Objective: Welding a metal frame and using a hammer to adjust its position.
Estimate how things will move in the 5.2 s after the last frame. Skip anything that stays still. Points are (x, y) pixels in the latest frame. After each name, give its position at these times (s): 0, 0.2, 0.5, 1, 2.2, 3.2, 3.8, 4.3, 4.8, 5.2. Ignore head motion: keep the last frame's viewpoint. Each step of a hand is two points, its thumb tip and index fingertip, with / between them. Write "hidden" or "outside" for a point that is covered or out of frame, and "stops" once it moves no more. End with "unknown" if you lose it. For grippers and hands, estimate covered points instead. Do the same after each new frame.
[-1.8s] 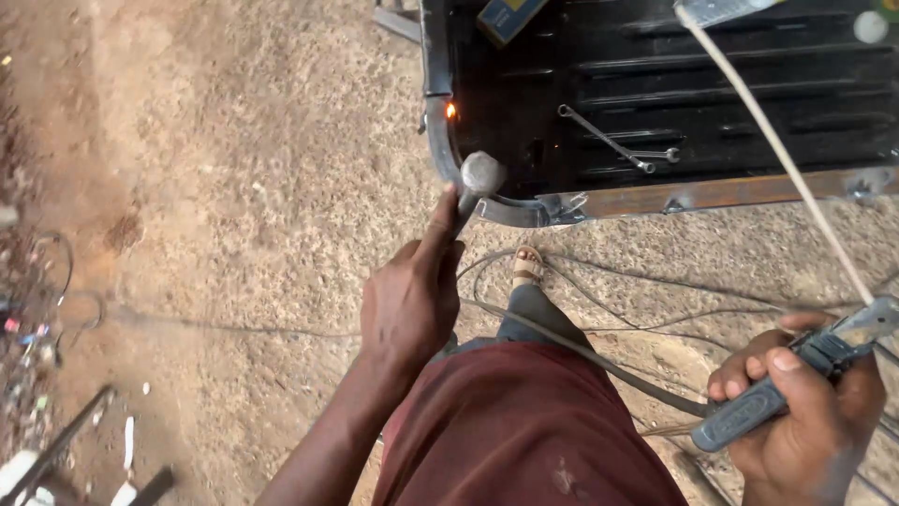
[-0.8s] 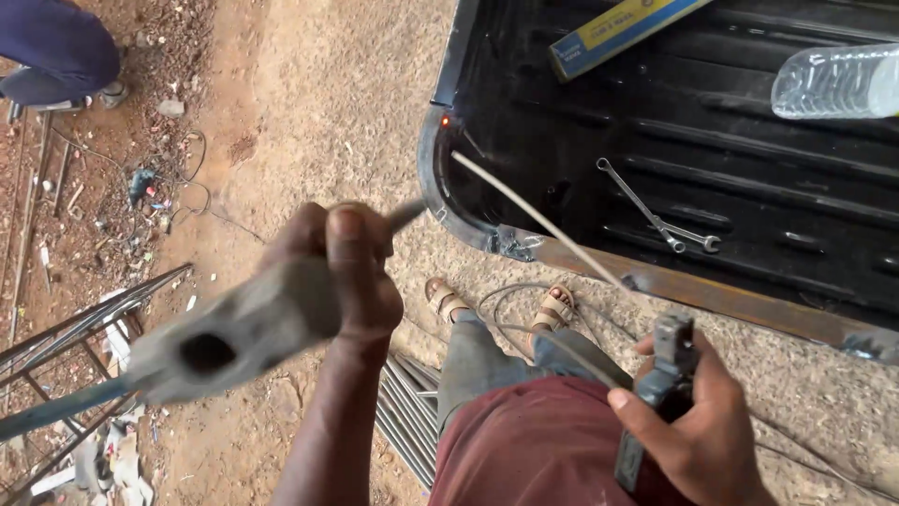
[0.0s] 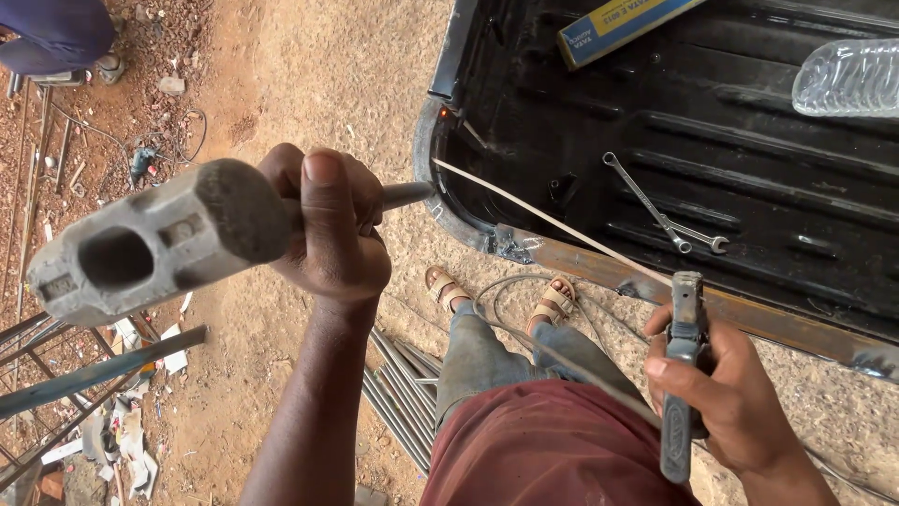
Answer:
metal hammer: (190, 233) (210, 214) (205, 165) (213, 186) (200, 201) (175, 192) (177, 195) (181, 202) (171, 241) (183, 296)
welding electrode holder with rod and cable: (684, 351) (684, 349) (658, 364) (588, 372) (636, 387) (661, 361) (688, 351) (705, 363) (736, 323) (758, 249)
left hand: (321, 163)/(323, 191) (340, 150)/(322, 165) (343, 130)/(339, 177) (347, 143)/(336, 158) (343, 147)/(302, 143) (328, 151)/(209, 115) (322, 148)/(303, 169) (315, 153)/(242, 126) (310, 156)/(314, 190) (300, 167)/(322, 221)
right hand: (657, 365)/(648, 335) (656, 360)/(647, 331) (622, 379)/(633, 348) (567, 411)/(603, 349) (598, 403)/(616, 362) (638, 369)/(627, 339) (657, 368)/(652, 331) (672, 391)/(679, 344) (704, 350)/(706, 305) (734, 276)/(718, 244)

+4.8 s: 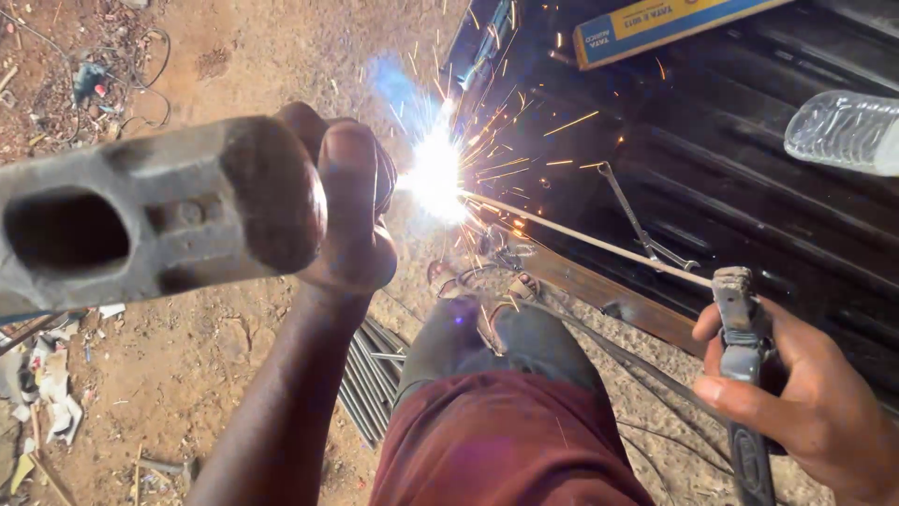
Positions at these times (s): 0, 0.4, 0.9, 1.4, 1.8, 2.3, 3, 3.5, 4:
metal hammer: (162, 214) (178, 292) (292, 319) (336, 396) (393, 395) (430, 370) (441, 367) (446, 358) (434, 371)
welding electrode holder with rod and cable: (743, 363) (777, 293) (790, 254) (816, 277) (835, 249) (831, 239) (834, 226) (827, 223) (826, 220)
left hand: (346, 130)/(343, 170) (341, 146)/(352, 210) (404, 159)/(412, 224) (434, 203)/(430, 270) (477, 187)/(469, 251) (507, 165)/(483, 236) (508, 158)/(490, 223) (522, 154)/(498, 224) (500, 160)/(488, 229)
right hand: (708, 386)/(713, 339) (752, 318)/(734, 280) (766, 270)/(740, 245) (792, 311)/(775, 261) (811, 286)/(791, 242) (810, 278)/(792, 238) (818, 266)/(788, 225) stops

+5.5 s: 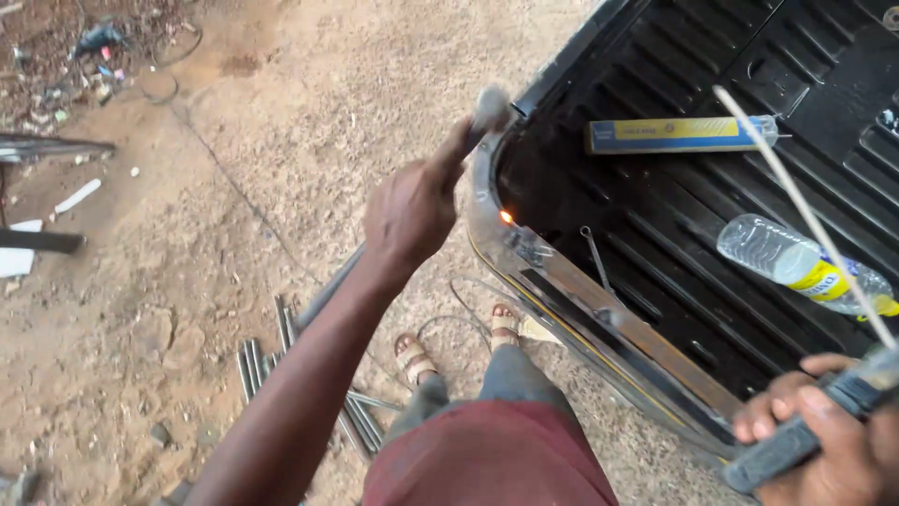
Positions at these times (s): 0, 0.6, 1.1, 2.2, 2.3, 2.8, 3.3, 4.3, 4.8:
metal hammer: (475, 126) (407, 68) (227, 60) outside outside outside outside outside outside
welding electrode holder with rod and cable: (836, 408) (731, 442) (627, 169) outside outside outside outside outside outside
left hand: (454, 173)/(459, 123) (381, 104)/(401, 71) (255, 41)/(246, 65) outside outside outside outside outside outside
right hand: (804, 391)/(806, 372) (769, 411)/(767, 375) (657, 171)/(636, 160) outside outside outside outside outside outside

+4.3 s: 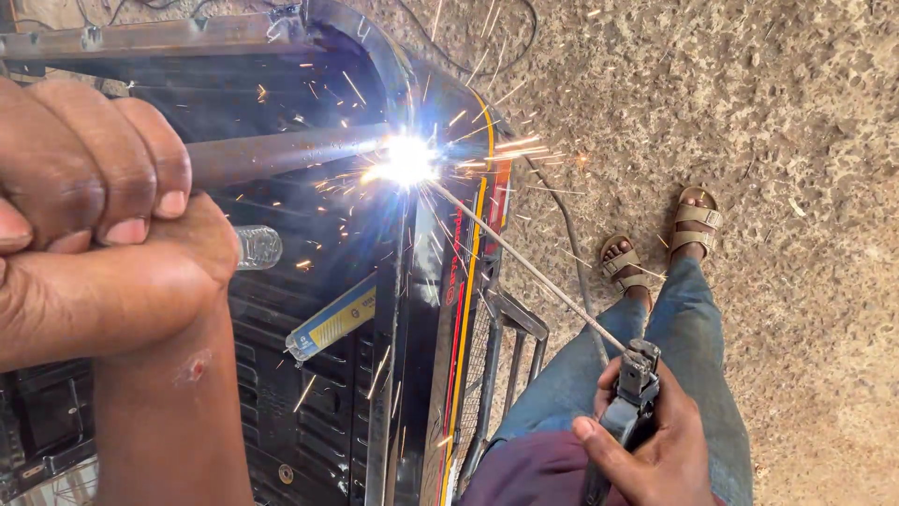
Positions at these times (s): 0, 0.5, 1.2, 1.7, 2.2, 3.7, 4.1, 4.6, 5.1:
metal hammer: (246, 157) (249, 157) (247, 159) (256, 162) (256, 165) (256, 169) (248, 172) (219, 169) (293, 286)
welding electrode holder with rod and cable: (624, 410) (626, 412) (621, 408) (637, 406) (629, 391) (626, 388) (626, 384) (796, 392) outside
left hand: (63, 203)/(83, 239) (54, 183)/(63, 237) (32, 160)/(62, 223) (65, 197)/(100, 267) (85, 221)/(89, 266) (46, 224)/(105, 276) (151, 235)/(116, 282) outside/(80, 204) (357, 360)/(308, 308)
right hand: (582, 425)/(606, 382) (586, 425)/(607, 385) (581, 424)/(603, 380) (596, 413)/(620, 379) (586, 405)/(609, 363) (584, 400)/(608, 363) (583, 400)/(607, 355) (741, 387)/(759, 349) outside

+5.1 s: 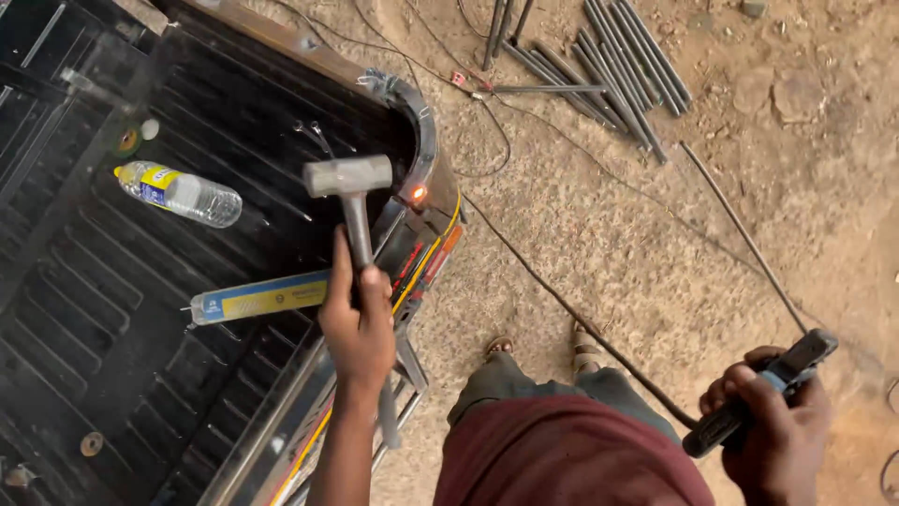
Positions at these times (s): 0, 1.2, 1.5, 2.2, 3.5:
metal hammer: (354, 211) (441, 110) (396, 66) (426, 80) hidden
welding electrode holder with rod and cable: (770, 385) (761, 290) (626, 296) (568, 301) (555, 296)
left hand: (369, 266)/(349, 229) (449, 165)/(435, 145) (459, 13)/(443, 76) outside/(373, 44) unknown
right hand: (745, 378)/(752, 369) (728, 287)/(738, 269) (597, 298)/(611, 283) (554, 304)/(550, 296) (543, 299)/(534, 293)

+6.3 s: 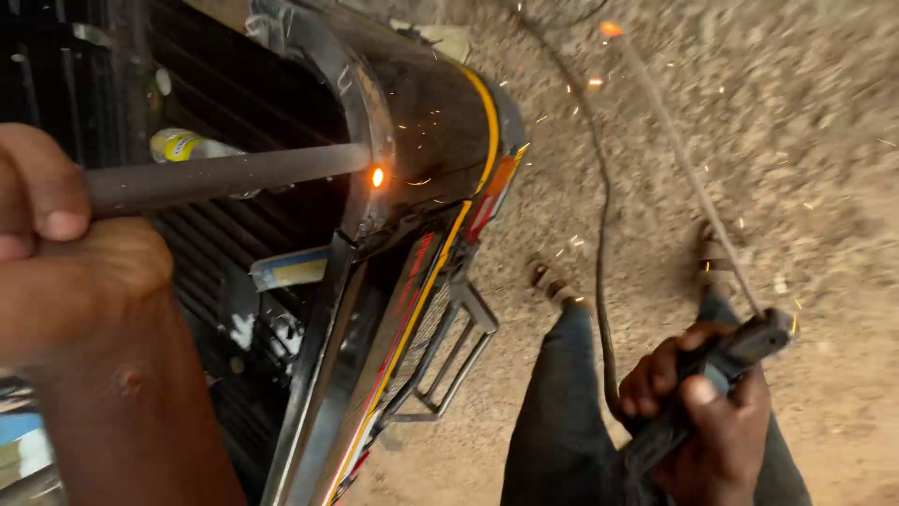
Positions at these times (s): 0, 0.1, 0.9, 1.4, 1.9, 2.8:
metal hammer: hidden (204, 187) (196, 314) (325, 221) outside (155, 39)
welding electrode holder with rod and cable: (714, 379) (753, 390) outside hidden outside (794, 40)
right hand: (695, 382)/(689, 338) (760, 397)/(739, 345) outside outside (855, 225)/(848, 130) (753, 84)/(708, 55)

